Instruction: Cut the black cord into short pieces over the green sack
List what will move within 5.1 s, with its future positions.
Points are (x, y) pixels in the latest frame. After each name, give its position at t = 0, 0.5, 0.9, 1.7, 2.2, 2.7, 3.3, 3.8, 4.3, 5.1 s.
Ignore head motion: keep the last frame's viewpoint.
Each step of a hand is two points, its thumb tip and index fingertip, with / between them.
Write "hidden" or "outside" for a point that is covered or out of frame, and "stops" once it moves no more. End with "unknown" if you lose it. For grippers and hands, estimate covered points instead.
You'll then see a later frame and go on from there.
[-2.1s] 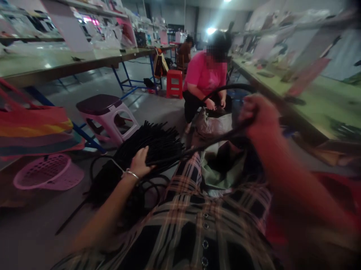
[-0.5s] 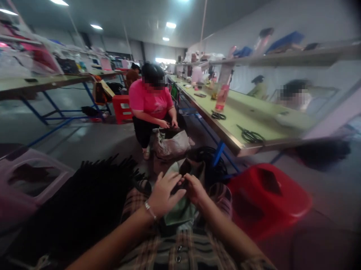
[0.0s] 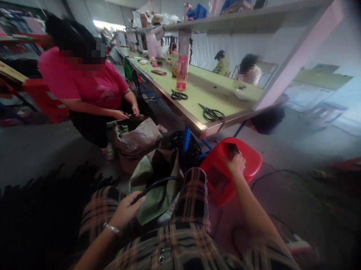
long black cord: (152, 186) (156, 192) (157, 192) (153, 195) (154, 198) (151, 205) (137, 206) (123, 209) (121, 198) (134, 186)
black scissors: (210, 113) (210, 113) (210, 113) (210, 113) (210, 113) (210, 113) (210, 112) (212, 110) (193, 144) (165, 194)
left hand: (147, 197)/(147, 195) (154, 202)/(152, 201) (156, 201)/(154, 201) (153, 204)/(151, 202) (146, 213)/(149, 207) (155, 208)/(154, 211) (139, 213)/(140, 212) (125, 212)/(127, 211) (124, 197)/(128, 193) (140, 184)/(142, 185)
right hand: (223, 157)/(233, 153) (226, 151)/(241, 151) (226, 151)/(241, 151) (213, 158)/(218, 155) (174, 174)/(171, 177) (155, 198)/(157, 198) (212, 120)/(212, 115) (211, 115)/(213, 117) unknown

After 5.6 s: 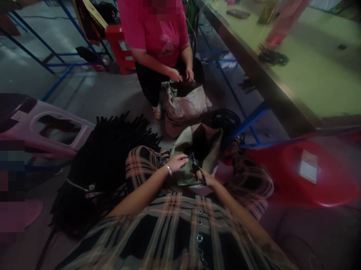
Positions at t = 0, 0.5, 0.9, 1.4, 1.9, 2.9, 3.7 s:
left hand: (191, 159)/(190, 160) (191, 160)/(191, 162) (189, 161)/(189, 163) (189, 163)/(188, 165) (189, 159)/(187, 162) (182, 167)/(182, 168) (187, 163)/(186, 164)
right hand: (194, 173)/(192, 172) (195, 176)/(197, 177) (194, 176)/(197, 178) (196, 179)/(196, 181) (194, 179)/(195, 180) (195, 180)/(196, 180) (194, 177)/(192, 179)

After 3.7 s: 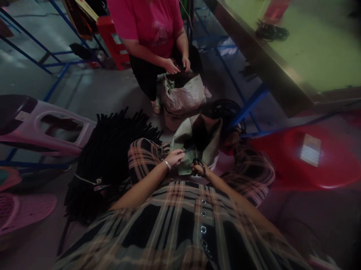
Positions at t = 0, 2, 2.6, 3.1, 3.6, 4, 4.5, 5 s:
right hand: (194, 167)/(192, 169) (192, 168)/(192, 173) (195, 170)/(197, 175) (195, 170)/(198, 172) (195, 168)/(197, 170) (194, 169)/(195, 173) unknown

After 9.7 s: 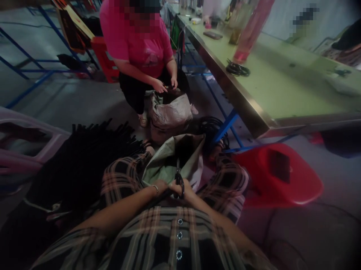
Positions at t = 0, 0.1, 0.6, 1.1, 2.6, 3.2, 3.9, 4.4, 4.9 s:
long black cord: (165, 192) (161, 198) (173, 180) (173, 159) (174, 171) (171, 169) stops
black scissors: (179, 177) (178, 178) (195, 166) (193, 163) (183, 180) stops
left hand: (167, 194)/(165, 193) (163, 196)/(164, 194) (164, 185)/(167, 192) (169, 164)/(171, 163) (172, 174)/(173, 175) (171, 171)/(172, 170) (172, 174)/(174, 173) stops
right hand: (168, 186)/(172, 189) (169, 186)/(173, 190) (185, 168)/(187, 172) (187, 164)/(186, 169) (179, 183)/(182, 188) (178, 186)/(179, 190) (178, 186)/(178, 190) (178, 185)/(180, 191) (177, 185)/(181, 189)

